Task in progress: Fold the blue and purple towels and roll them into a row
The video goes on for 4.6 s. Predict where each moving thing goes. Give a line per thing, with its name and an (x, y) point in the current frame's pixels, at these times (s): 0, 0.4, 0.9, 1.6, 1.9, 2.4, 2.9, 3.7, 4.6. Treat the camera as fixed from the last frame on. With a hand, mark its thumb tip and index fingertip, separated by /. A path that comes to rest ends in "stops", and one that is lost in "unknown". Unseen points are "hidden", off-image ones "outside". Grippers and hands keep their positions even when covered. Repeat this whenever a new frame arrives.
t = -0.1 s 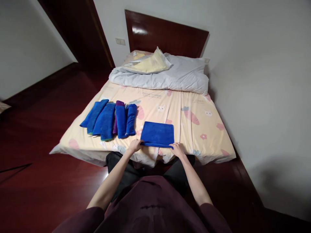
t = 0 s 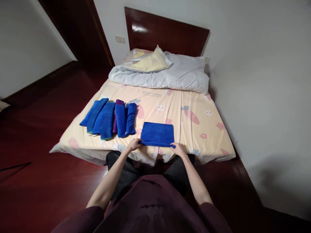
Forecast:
left hand: (141, 144)/(144, 142) (142, 140)/(141, 143) (142, 141)/(141, 144) (142, 142)/(140, 142) (140, 142)/(140, 140) (148, 148)/(151, 141) (144, 144)/(150, 140) (143, 139)/(142, 139) (141, 139)/(141, 139)
right hand: (171, 147)/(169, 145) (172, 141)/(172, 142) (172, 141)/(173, 145) (173, 142)/(173, 144) (174, 142)/(174, 142) (168, 147)/(165, 142) (172, 146)/(166, 142) (173, 141)/(173, 141) (172, 140)/(172, 142)

